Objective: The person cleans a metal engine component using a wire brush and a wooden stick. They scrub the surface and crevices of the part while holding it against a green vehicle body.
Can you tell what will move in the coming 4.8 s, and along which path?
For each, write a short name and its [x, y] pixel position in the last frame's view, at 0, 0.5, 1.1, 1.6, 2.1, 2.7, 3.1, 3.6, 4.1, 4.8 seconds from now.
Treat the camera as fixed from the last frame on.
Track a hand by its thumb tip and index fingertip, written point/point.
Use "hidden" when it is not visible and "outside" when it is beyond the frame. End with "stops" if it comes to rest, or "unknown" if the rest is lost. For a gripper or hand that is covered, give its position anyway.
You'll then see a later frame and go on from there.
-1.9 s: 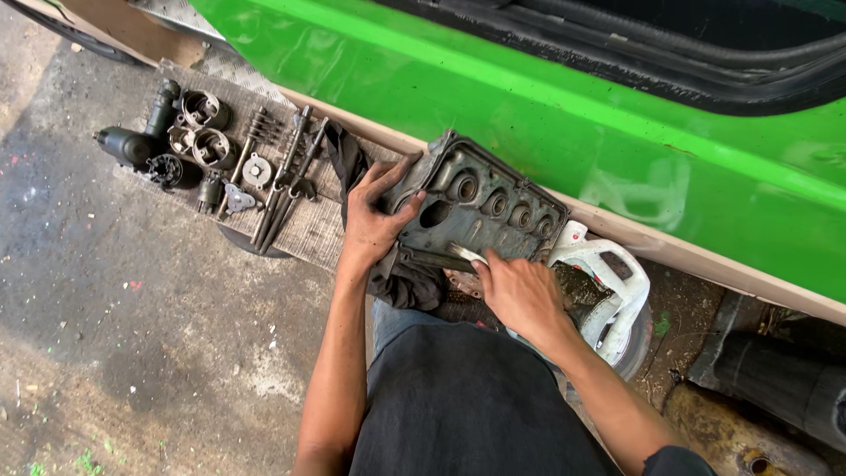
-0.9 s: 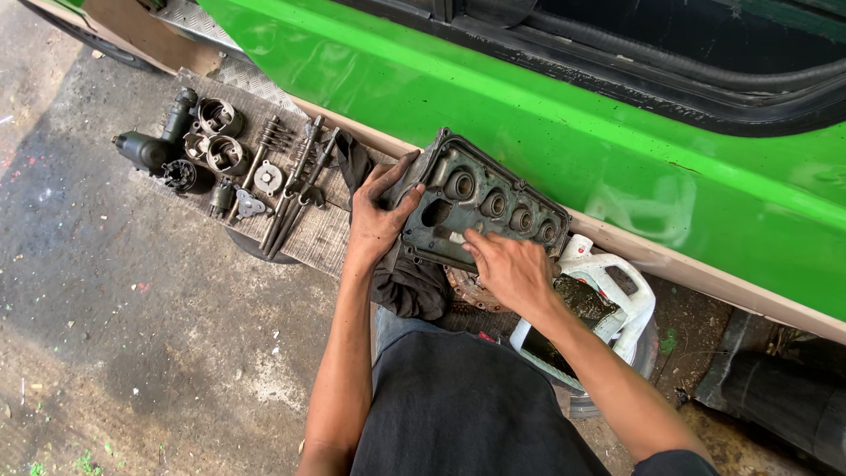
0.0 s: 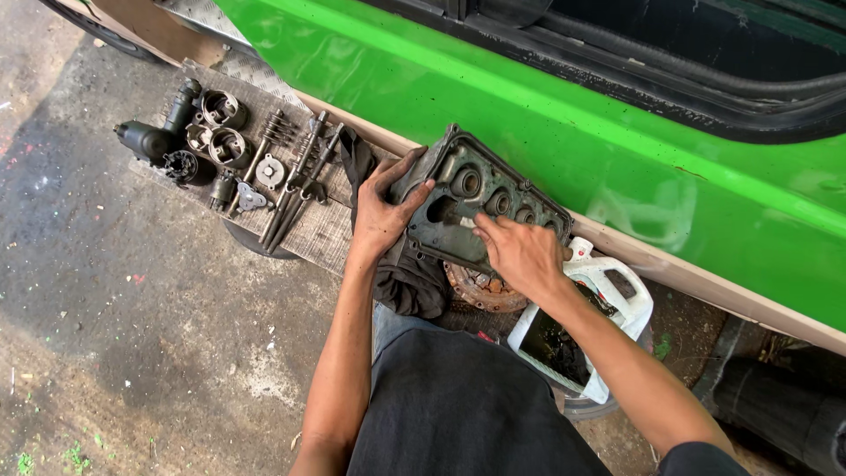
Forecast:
small brush with wooden handle: [473, 225] [468, 231] [464, 227] [456, 224] [457, 218] [457, 218] [455, 236] [453, 237] [448, 246] [456, 243]
right hand: [484, 236]/[477, 227] [478, 243]/[471, 230] [476, 233]/[469, 216] [485, 223]/[466, 220] [488, 228]/[460, 215] [483, 224]/[467, 219] [488, 234]/[453, 222] [468, 232]/[453, 220] [456, 241]/[453, 227] [468, 236]/[465, 229]

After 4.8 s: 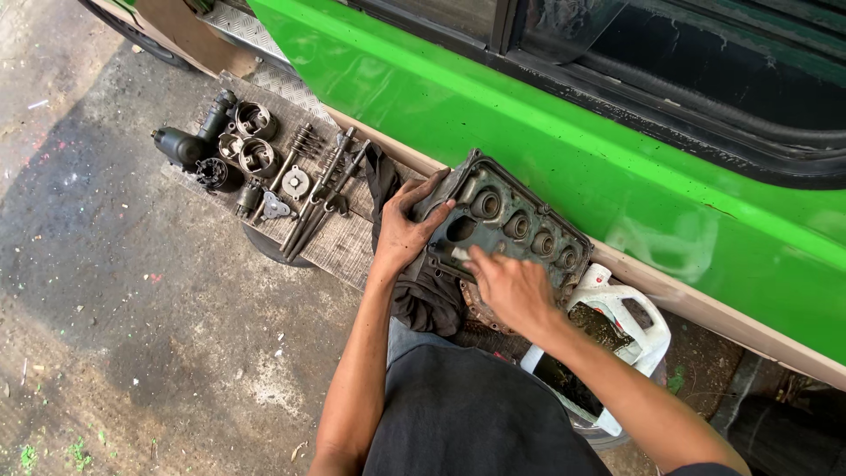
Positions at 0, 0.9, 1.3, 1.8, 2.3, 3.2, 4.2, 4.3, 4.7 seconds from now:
small brush with wooden handle: [468, 258] [463, 248] [465, 238] [477, 236] [467, 244] [475, 231] [453, 243] [460, 241] [451, 239]
left hand: [454, 206]/[440, 171] [449, 207]/[435, 174] [442, 207]/[429, 181] [441, 207]/[427, 183] [447, 211]/[422, 178] [447, 199]/[427, 172] [442, 202]/[427, 176] [444, 200]/[426, 172] [436, 190]/[427, 172]
right hand: [480, 252]/[477, 245] [474, 249]/[473, 241] [474, 250]/[472, 238] [478, 250]/[483, 238] [476, 253]/[475, 244] [471, 241]/[476, 235] [460, 251]/[463, 248] stops

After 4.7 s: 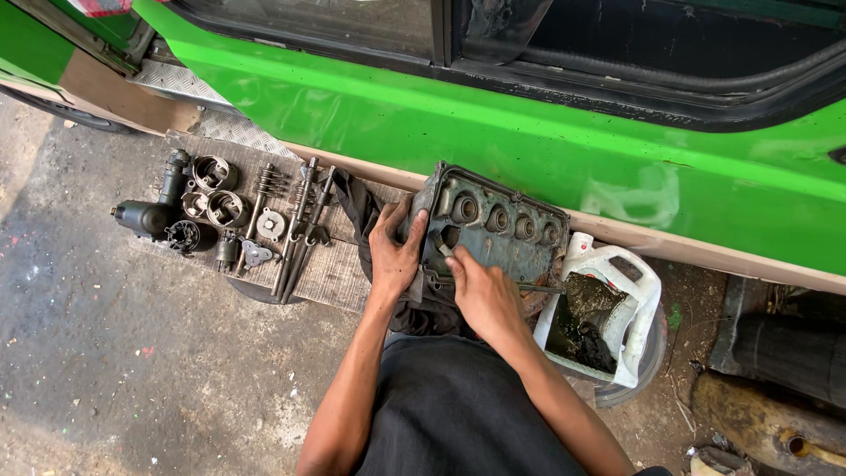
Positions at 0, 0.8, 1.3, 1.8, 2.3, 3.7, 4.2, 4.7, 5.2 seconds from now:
dark metal engine valve cover: [489, 231] [487, 231] [490, 230] [490, 233] [490, 228] [483, 223] [479, 223] [478, 222] [473, 219]
small brush with wooden handle: [449, 254] [446, 257] [454, 263] [465, 257] [488, 270] [534, 224] [534, 221] [531, 226] [526, 216]
left hand: [424, 214]/[409, 198] [424, 214]/[409, 198] [426, 213]/[411, 198] [429, 212]/[412, 196] [436, 215]/[413, 194] [453, 212]/[430, 180] stops
right hand: [458, 258]/[461, 250] [455, 258]/[457, 251] [463, 265]/[465, 253] [472, 262]/[474, 252] [485, 275]/[490, 265] [487, 246]/[486, 236] [496, 236]/[486, 225] [493, 243]/[490, 232] [492, 242]/[480, 224]

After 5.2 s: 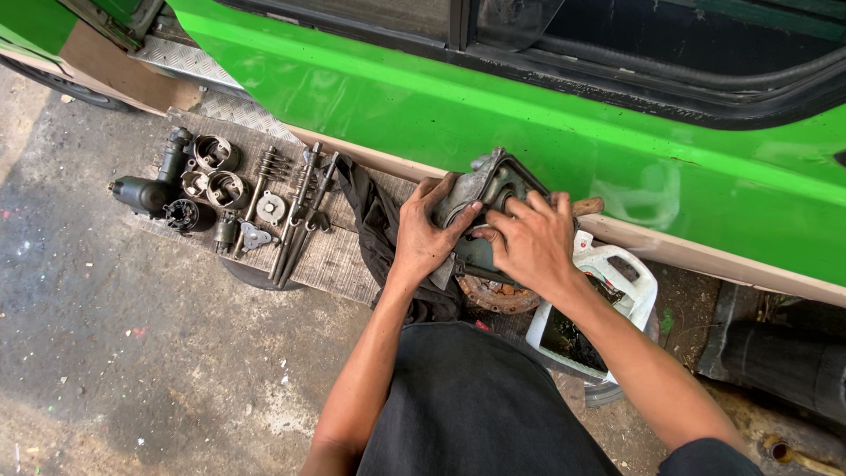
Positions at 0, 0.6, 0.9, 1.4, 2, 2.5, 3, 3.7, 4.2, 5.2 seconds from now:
small brush with wooden handle: [542, 218] [537, 226] [535, 234] [539, 247] [497, 252] [526, 276] [526, 270] [529, 269] [531, 263] [528, 271]
left hand: [477, 210]/[449, 174] [472, 208]/[445, 173] [468, 211]/[442, 176] [468, 208]/[444, 177] [456, 209]/[432, 182] stops
right hand: [506, 241]/[494, 222] [500, 243]/[490, 228] [497, 246]/[491, 237] [507, 263]/[490, 244] [500, 258]/[502, 249] [507, 265]/[506, 256] [504, 262]/[503, 253] [504, 264]/[505, 254] [508, 265]/[505, 255] [499, 264]/[497, 257]

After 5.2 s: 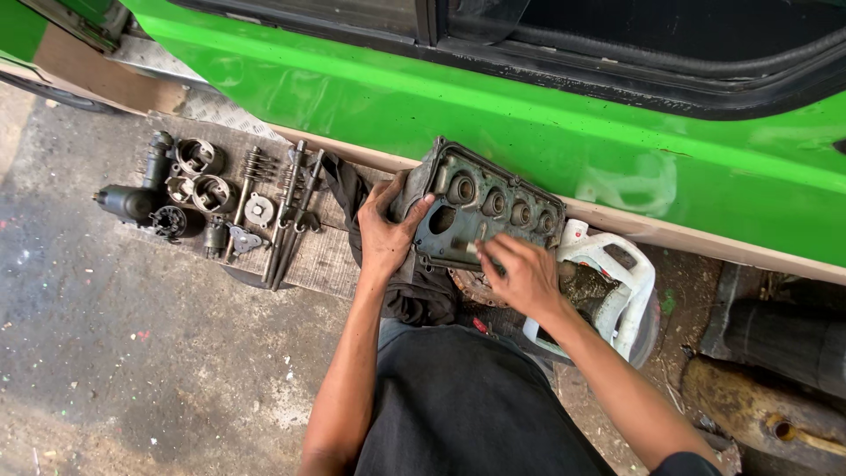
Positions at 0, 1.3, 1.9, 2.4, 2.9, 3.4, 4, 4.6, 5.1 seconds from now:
dark metal engine valve cover: [481, 212] [487, 221] [485, 225] [484, 232] [482, 232] [483, 237] [482, 235] [490, 231] [487, 213]
small brush with wooden handle: [513, 259] [501, 243] [525, 260] [521, 268] [524, 266] [526, 270] [510, 276] [502, 275] [492, 273]
left hand: [430, 201]/[403, 172] [453, 218]/[421, 180] [450, 224]/[423, 179] [450, 230]/[426, 183] [440, 232]/[420, 185] [441, 235]/[424, 187] [443, 236]/[427, 184] [450, 238]/[443, 169] [431, 211]/[404, 161]
right hand: [484, 254]/[481, 247] [467, 255]/[463, 246] [491, 272]/[482, 261] [488, 275]/[483, 264] [491, 272]/[485, 262] [491, 275]/[486, 263] [472, 279]/[472, 272] [492, 272]/[491, 271] [470, 280]/[476, 260]

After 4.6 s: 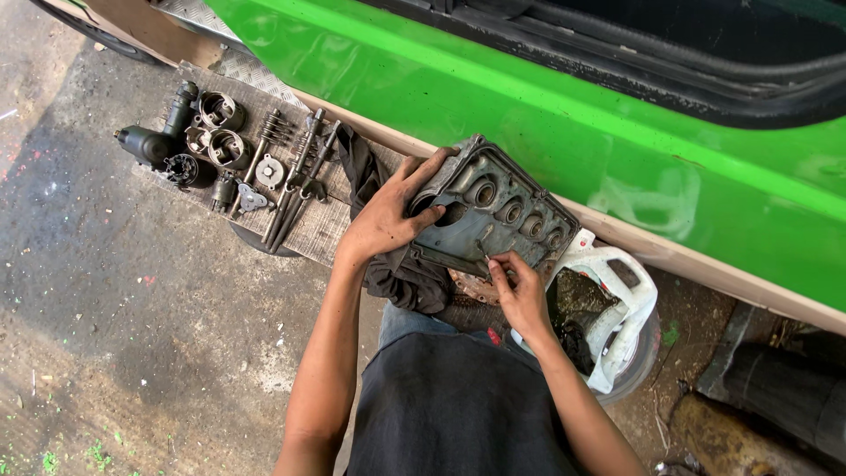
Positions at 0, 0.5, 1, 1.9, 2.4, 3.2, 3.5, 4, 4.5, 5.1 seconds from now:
dark metal engine valve cover: [489, 216] [491, 198] [496, 181] [495, 182] [496, 181] [493, 177] [498, 181] [497, 179] [501, 180] [504, 179]
small brush with wooden handle: [500, 268] [488, 263] [502, 242] [511, 258] [528, 256] [533, 264] [535, 272] [558, 286] [536, 270] [521, 270]
left hand: [446, 217]/[450, 142] [432, 186]/[412, 129] [434, 193]/[440, 112] [450, 181]/[453, 124] [443, 191]/[453, 132] [437, 192]/[451, 133] [439, 201]/[456, 137] [440, 194]/[457, 132] [445, 198]/[463, 135] [445, 195]/[464, 134]
right hand: [490, 263]/[489, 262] [464, 266]/[474, 248] [493, 241]/[502, 228] [494, 246]/[487, 228] [507, 241]/[506, 231] [506, 245]/[495, 230] [514, 254]/[499, 241] [528, 275]/[515, 246] [516, 248]/[512, 232] [496, 258]/[484, 234]

